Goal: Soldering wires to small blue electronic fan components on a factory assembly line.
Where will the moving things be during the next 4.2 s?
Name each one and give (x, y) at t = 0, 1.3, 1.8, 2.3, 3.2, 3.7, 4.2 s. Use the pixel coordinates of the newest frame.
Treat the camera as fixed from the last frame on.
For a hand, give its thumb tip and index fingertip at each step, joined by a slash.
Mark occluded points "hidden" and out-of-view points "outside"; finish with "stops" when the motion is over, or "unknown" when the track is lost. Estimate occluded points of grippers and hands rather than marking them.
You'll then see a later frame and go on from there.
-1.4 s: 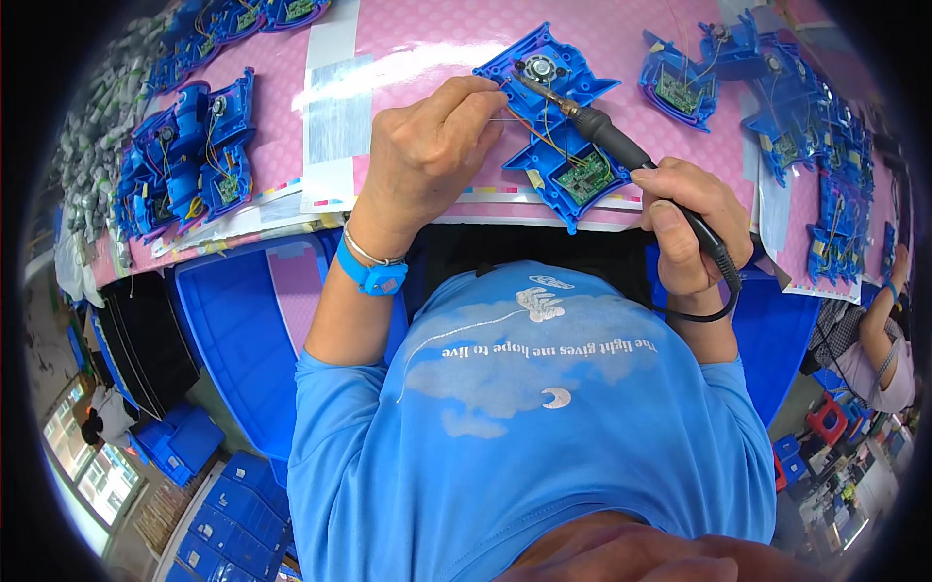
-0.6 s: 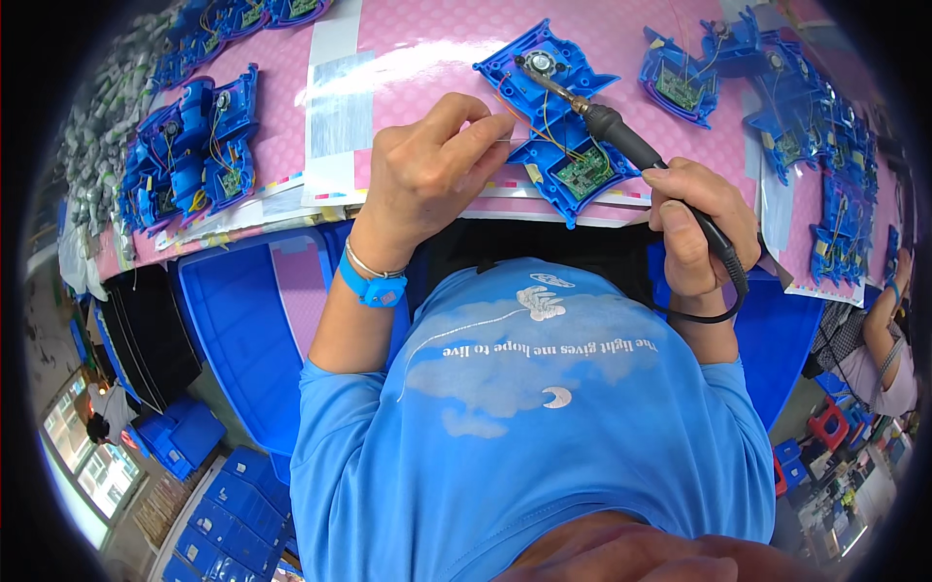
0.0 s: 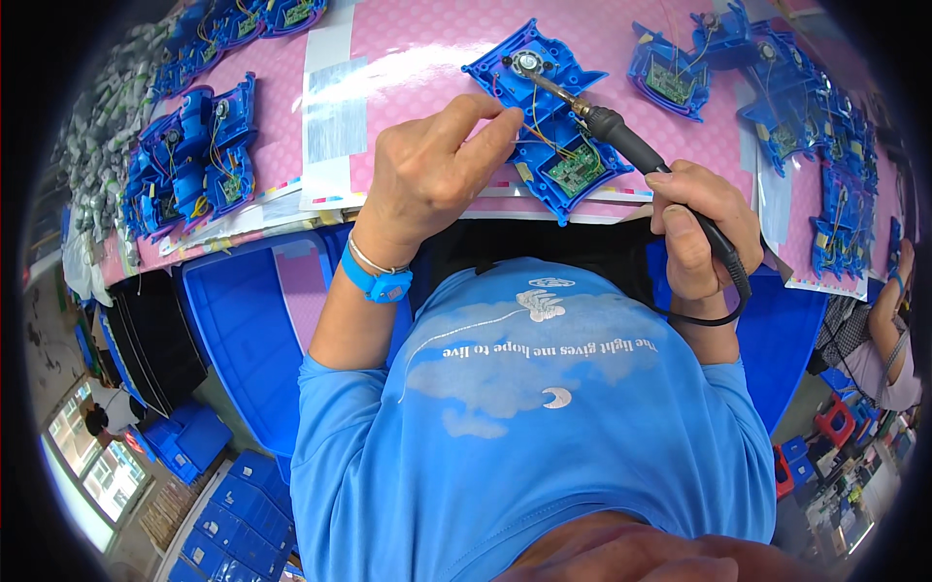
black soldering iron: (626, 143) (626, 139) (625, 138) (637, 139) (681, 125) (720, 129) (768, 142)
thin solder wire: (521, 143) (524, 134) (525, 126) (526, 124) hidden hidden hidden
blue wired plastic housing: (549, 122) (549, 122) (549, 122) (549, 122) (555, 116) outside hidden
left hand: (503, 134)/(517, 114) (505, 125)/(519, 105) (512, 122)/(522, 96) (510, 118)/(524, 96) (511, 161)/(541, 134) outside outside
right hand: (661, 212)/(654, 180) (662, 207)/(654, 174) (660, 199)/(651, 167) (671, 212)/(664, 175) (719, 198)/(711, 157) (753, 204)/(750, 158) (777, 202)/(774, 163)

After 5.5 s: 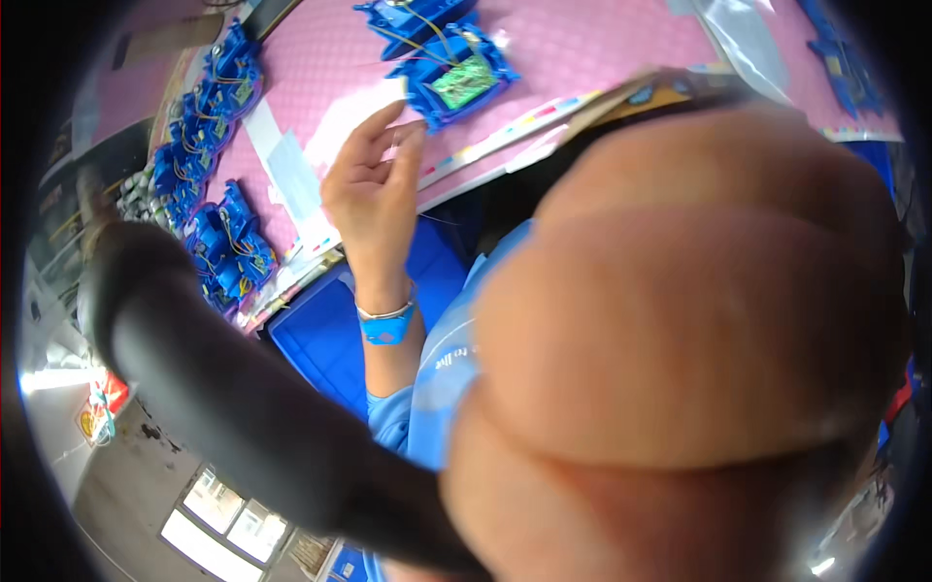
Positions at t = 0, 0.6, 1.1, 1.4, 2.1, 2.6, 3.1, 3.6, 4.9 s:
black soldering iron: (240, 400) outside (498, 18) (475, 36) (475, 103) (463, 107) (463, 100) (442, 104) (445, 101)
thin solder wire: hidden hidden hidden hidden (361, 133) (365, 132) (352, 139) (358, 133) (397, 137)
blue wired plastic housing: (440, 51) (411, 51) (419, 115) (420, 122) stops
left hand: (415, 135)/(395, 108) (410, 88)/(399, 47) (424, 167)/(413, 139) (335, 188)/(331, 150) (372, 145)/(309, 126) (375, 145)/(313, 125) (362, 149)/(299, 132) (362, 150)/(304, 125) (383, 131)/(371, 130)
right hand: (549, 232)/(525, 202) (564, 69)/(545, 44) (527, 78)/(496, 56) (520, 104)/(488, 86) (548, 153)/(513, 125) (529, 149)/(497, 122) (540, 144)/(507, 119) (503, 136)/(478, 115) (503, 133)/(479, 109)

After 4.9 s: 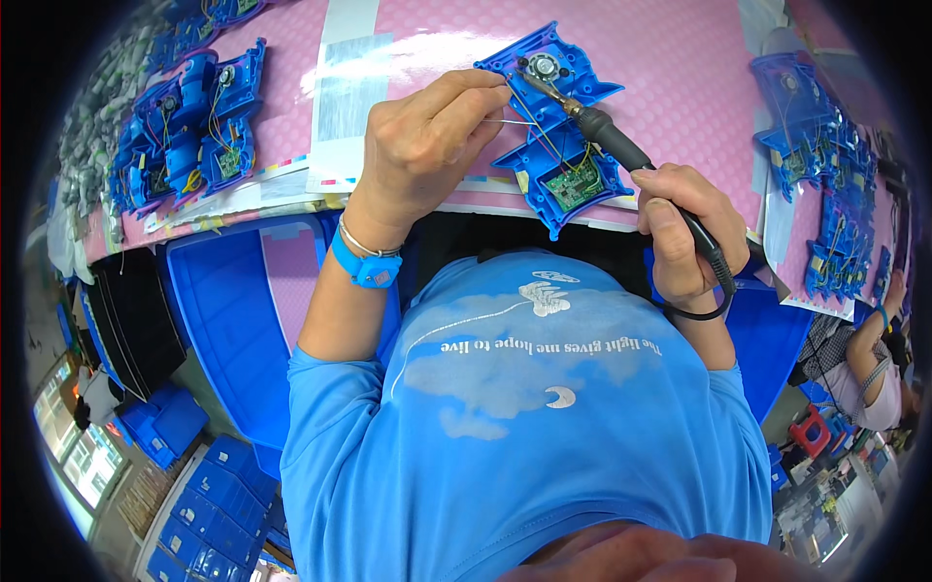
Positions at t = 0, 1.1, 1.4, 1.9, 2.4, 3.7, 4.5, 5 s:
black soldering iron: (617, 144) (623, 148) (641, 153) (638, 156) (633, 150) (683, 145) (733, 158) (839, 202)
thin solder wire: (511, 122) (506, 120) (497, 132) (534, 132) (535, 129) hidden hidden hidden
blue wired plastic housing: (553, 131) (553, 131) (553, 131) (553, 131) (553, 131) (553, 131) outside outside
left hand: (495, 105)/(500, 98) (488, 109)/(499, 97) (490, 114)/(499, 104) (515, 124)/(531, 104) (520, 117)/(533, 100) (504, 182)/(524, 156) outside unknown
right hand: (644, 204)/(642, 175) (660, 217)/(652, 182) (679, 232)/(671, 187) (671, 225)/(665, 193) (664, 215)/(660, 187) (717, 221)/(712, 187) (749, 222)/(749, 189) (824, 228)/(832, 208)

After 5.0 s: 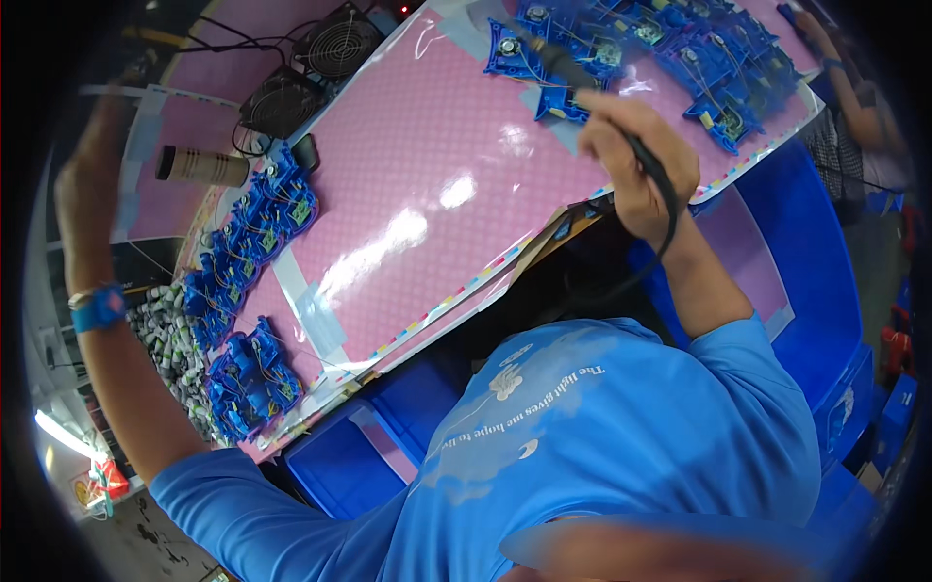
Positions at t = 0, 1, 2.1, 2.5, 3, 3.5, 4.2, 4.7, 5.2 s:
black soldering iron: (582, 84) (464, 137) (430, 247) (437, 277) (437, 286) (435, 283) (420, 285) stops
thin solder wire: hidden hidden hidden (375, 285) (376, 287) (368, 291) (369, 287) (384, 301) (394, 311)
blue wired plastic housing: (536, 76) (450, 225) (411, 285) stops
blue wired plastic housing: (571, 36) (458, 152) (453, 196) stops
left hand: (121, 144)/(133, 86) (436, 264)/(447, 236) (377, 310)/(372, 283) (378, 297)/(340, 282) (379, 300)/(338, 284) (374, 299)/(329, 288) (372, 296)/(330, 280) (374, 303)/(353, 287) (385, 295)/(375, 289)
right hand: (600, 121)/(588, 96) (489, 198)/(456, 166) (470, 322)/(447, 291) (484, 310)/(462, 296) (476, 316)/(458, 301) (479, 312)/(458, 296) (459, 306)/(440, 292) stops

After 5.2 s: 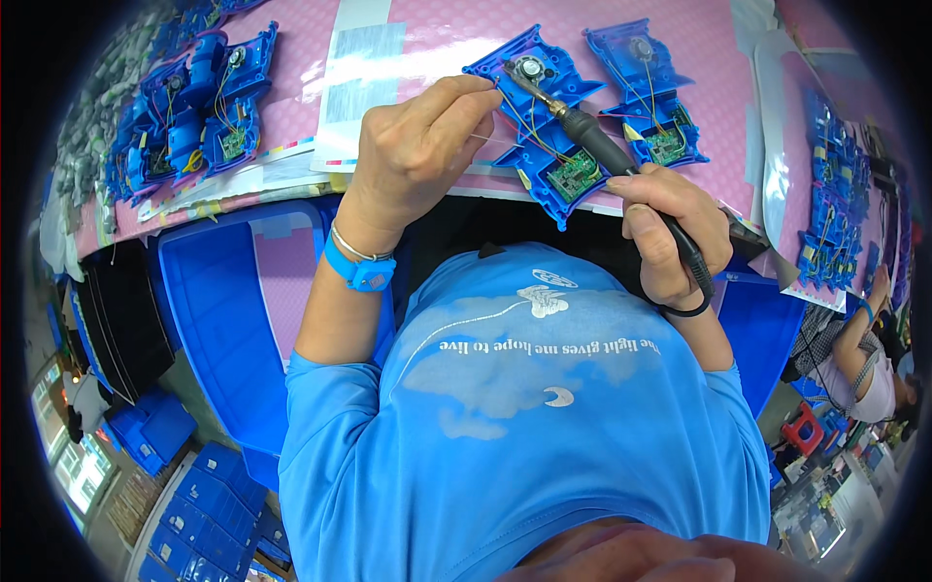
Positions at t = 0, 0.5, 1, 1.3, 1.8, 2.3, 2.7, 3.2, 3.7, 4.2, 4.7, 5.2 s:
black soldering iron: (599, 144) (589, 143) (598, 146) (607, 149) (621, 153) (614, 151) (623, 155) (633, 152) (650, 149) (713, 157) (732, 131) (688, 120)
thin solder wire: (488, 138) (493, 134) (492, 136) (492, 134) (515, 131) (515, 136) (513, 135) (513, 134) (481, 163) (517, 140) (549, 122) (577, 107)
blue wired plastic housing: (542, 127) (542, 127) (542, 127) (542, 127) (542, 127) (542, 127) (542, 127) (542, 127) (542, 127) (478, 93) (298, 50) (298, 50)
blue wired plastic housing: (650, 99) (650, 99) (650, 99) (650, 99) (650, 99) (650, 99) (650, 99) (650, 99) (650, 99) (650, 99) (650, 99) (619, 100)
left hand: (488, 112)/(494, 96) (483, 115)/(490, 99) (478, 118)/(487, 101) (480, 116)/(490, 100) (504, 129)/(514, 108) (506, 129)/(515, 105) (504, 129)/(514, 106) (507, 130)/(516, 104) (492, 153)/(493, 131) (421, 103)/(451, 87) (407, 81)/(440, 61) (584, 112)/(593, 92)
right hand: (632, 210)/(618, 179) (615, 207)/(608, 181) (627, 216)/(618, 185) (640, 221)/(628, 186) (651, 225)/(640, 192) (641, 219)/(634, 191) (651, 228)/(643, 198) (660, 227)/(651, 195) (676, 222)/(668, 190) (734, 230)/(725, 191) (731, 187)/(733, 155) (642, 174)/(668, 133)

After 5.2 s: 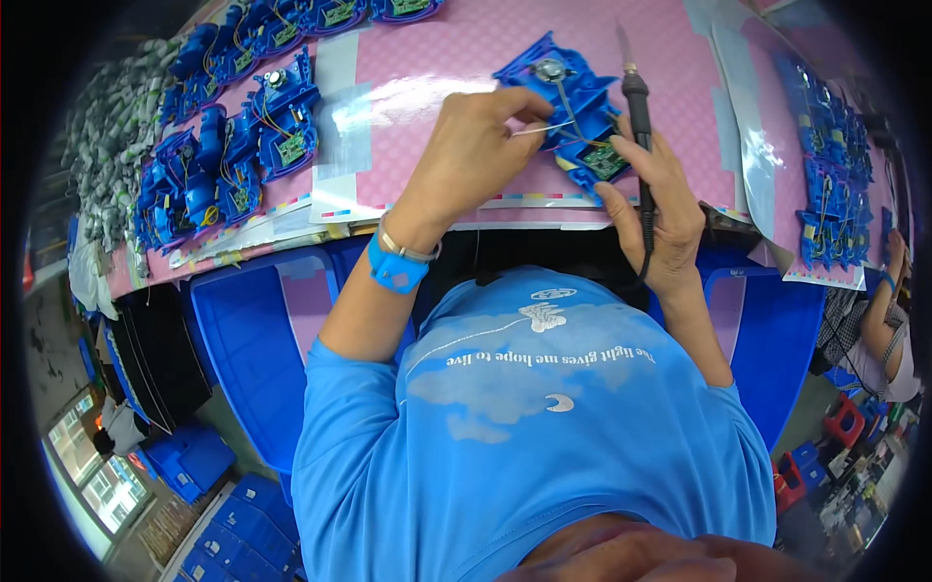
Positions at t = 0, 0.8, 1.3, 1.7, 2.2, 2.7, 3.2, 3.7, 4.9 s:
black soldering iron: (641, 119) (587, 176) (573, 171) (584, 171) (584, 169) (559, 163) stops
thin solder wire: (536, 131) (470, 122) (470, 121) (462, 120) (457, 123) (457, 123) (443, 154) (462, 198) (465, 162)
blue wired plastic housing: (571, 116) (515, 152) stops
left hand: (543, 135)/(549, 113) (457, 137)/(442, 102) (456, 138)/(439, 97) (446, 133)/(426, 93) (443, 138)/(423, 98) (446, 133)/(426, 93) (445, 166)/(440, 140) (456, 182)/(455, 169) (468, 144)/(466, 134)
right hand: (607, 184)/(620, 138) (613, 239)/(605, 212) (606, 227)/(589, 197) (612, 234)/(603, 203) (615, 232)/(603, 201) (602, 214)/(578, 182) (605, 213)/(583, 182) (602, 222)/(591, 194) (604, 217)/(586, 186)

